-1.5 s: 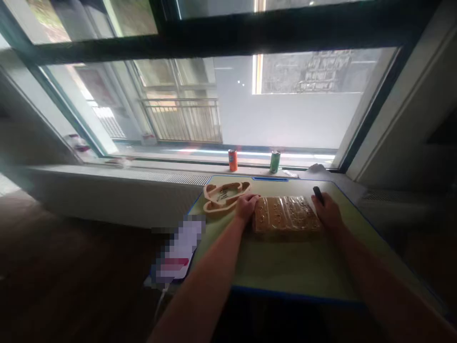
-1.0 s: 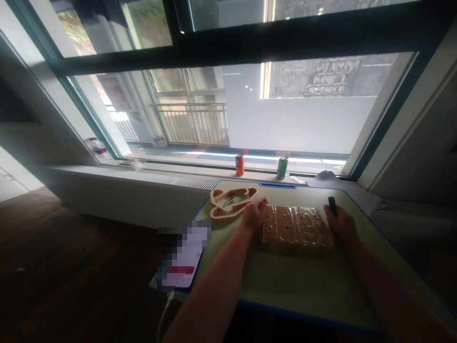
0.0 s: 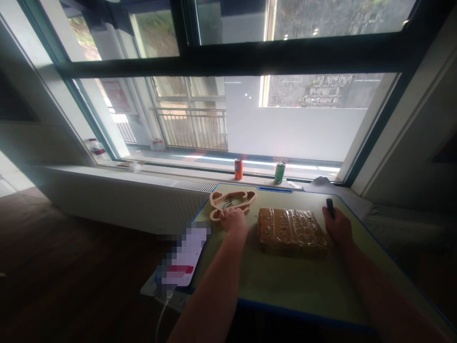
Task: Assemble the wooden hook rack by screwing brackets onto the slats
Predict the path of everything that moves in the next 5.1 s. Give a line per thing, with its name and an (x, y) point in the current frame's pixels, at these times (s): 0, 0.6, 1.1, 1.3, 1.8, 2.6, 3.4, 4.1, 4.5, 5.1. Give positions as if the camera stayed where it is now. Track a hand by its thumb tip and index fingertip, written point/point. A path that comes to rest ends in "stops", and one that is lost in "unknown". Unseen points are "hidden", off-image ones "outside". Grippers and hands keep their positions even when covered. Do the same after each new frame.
black-handled screwdriver: (331, 211) (332, 210) (333, 211) (332, 208) (325, 210) (327, 210) (327, 211) (328, 210) (326, 212) (320, 210)
curved wooden hook bracket: (218, 218) (258, 201) (277, 219) (279, 225) (280, 230) (269, 226) stops
left hand: (237, 213)/(237, 214) (259, 205)/(258, 203) (278, 233)/(280, 228) (275, 241)/(285, 231) (271, 210)/(268, 202) (272, 207)/(272, 204) (268, 211)/(271, 206) (235, 200)/(233, 198) (238, 198)/(232, 195) (244, 197)/(237, 198)
right hand: (325, 210)/(326, 216) (325, 208)/(326, 214) (326, 208)/(326, 214) (325, 208)/(325, 214) (320, 211)/(321, 215) (320, 211)/(322, 215) (320, 212)/(322, 215) (319, 213)/(321, 215) (319, 213)/(321, 214) (316, 212)/(316, 214)

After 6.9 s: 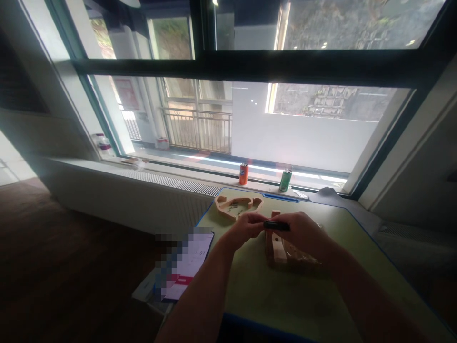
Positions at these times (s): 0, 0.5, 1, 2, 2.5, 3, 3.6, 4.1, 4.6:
black-handled screwdriver: (278, 226) (293, 222) (283, 228) (284, 230) (286, 229) (295, 188) (284, 209) stops
small dark screw: (264, 217) (255, 216) hidden hidden hidden (276, 227) stops
left hand: (267, 226)/(271, 226) (254, 217)/(258, 221) (275, 230)/(277, 222) (277, 232)/(277, 229) (276, 232)/(277, 225) stops
right hand: (275, 230)/(272, 230) (289, 226)/(282, 218) (283, 230)/(277, 223) (282, 231)/(274, 225) (282, 232)/(275, 223) (282, 191)/(286, 189) (283, 206)/(277, 202) (280, 209)/(276, 201) (283, 206)/(275, 196)

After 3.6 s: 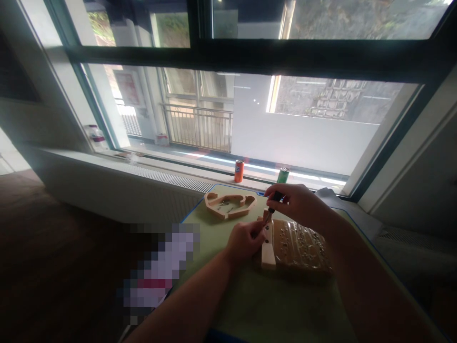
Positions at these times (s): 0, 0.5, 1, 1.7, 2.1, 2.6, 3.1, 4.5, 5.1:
right hand: (271, 204)/(265, 198) (268, 206)/(265, 198) (272, 203)/(264, 192) (271, 204)/(264, 195) (274, 203)/(271, 196) (274, 204)/(275, 201) (273, 203)/(269, 192) (265, 202)/(261, 193) (268, 202)/(258, 194)

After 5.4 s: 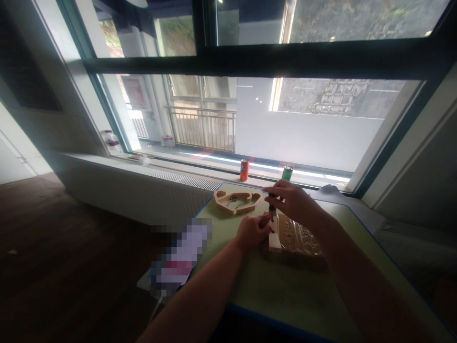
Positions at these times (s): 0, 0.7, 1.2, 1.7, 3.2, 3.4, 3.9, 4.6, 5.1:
black-handled screwdriver: (272, 207) (272, 207) (270, 205) (271, 206) (307, 211) (323, 223) (327, 228) (325, 225) (326, 229)
left hand: (270, 224)/(273, 217) (271, 224)/(272, 218) (271, 223)/(272, 220) (271, 223)/(273, 217) (271, 224)/(273, 216) (262, 218)/(271, 213) (272, 216)/(275, 217) (278, 221)/(282, 216) (279, 234)/(281, 221)
right hand: (270, 200)/(263, 189) (268, 202)/(263, 190) (267, 201)/(260, 188) (269, 199)/(265, 192) (311, 189)/(313, 201) (330, 207)/(329, 217) (333, 213)/(330, 220) (332, 212)/(329, 218) (336, 214)/(332, 220)

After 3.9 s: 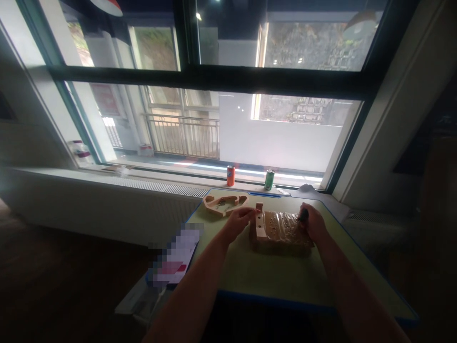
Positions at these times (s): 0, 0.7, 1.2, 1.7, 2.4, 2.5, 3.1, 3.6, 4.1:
black-handled screwdriver: (302, 217) (300, 214) (301, 217) (301, 217) (299, 210) (294, 216) (274, 198) (259, 198) (260, 199)
left hand: (257, 211)/(260, 212) (262, 214)/(265, 211) (264, 225)/(265, 215) (263, 228)/(266, 221) (262, 227)/(265, 223) stops
right hand: (305, 204)/(304, 210) (304, 203)/(303, 209) (307, 204)/(305, 210) (304, 204)/(304, 210) (305, 202)/(305, 203) (300, 204)/(300, 205) (270, 192)/(271, 191) (256, 197)/(254, 190) (256, 197)/(254, 191)

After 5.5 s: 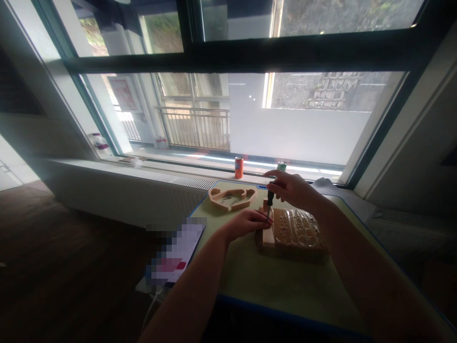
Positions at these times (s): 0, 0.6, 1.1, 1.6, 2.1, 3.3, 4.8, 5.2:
right hand: (269, 187)/(263, 180) (269, 184)/(262, 183) (267, 188)/(263, 184) (269, 185)/(264, 182) (269, 186)/(262, 179) (267, 189)/(267, 187) (264, 191)/(261, 184) (266, 189)/(268, 190)

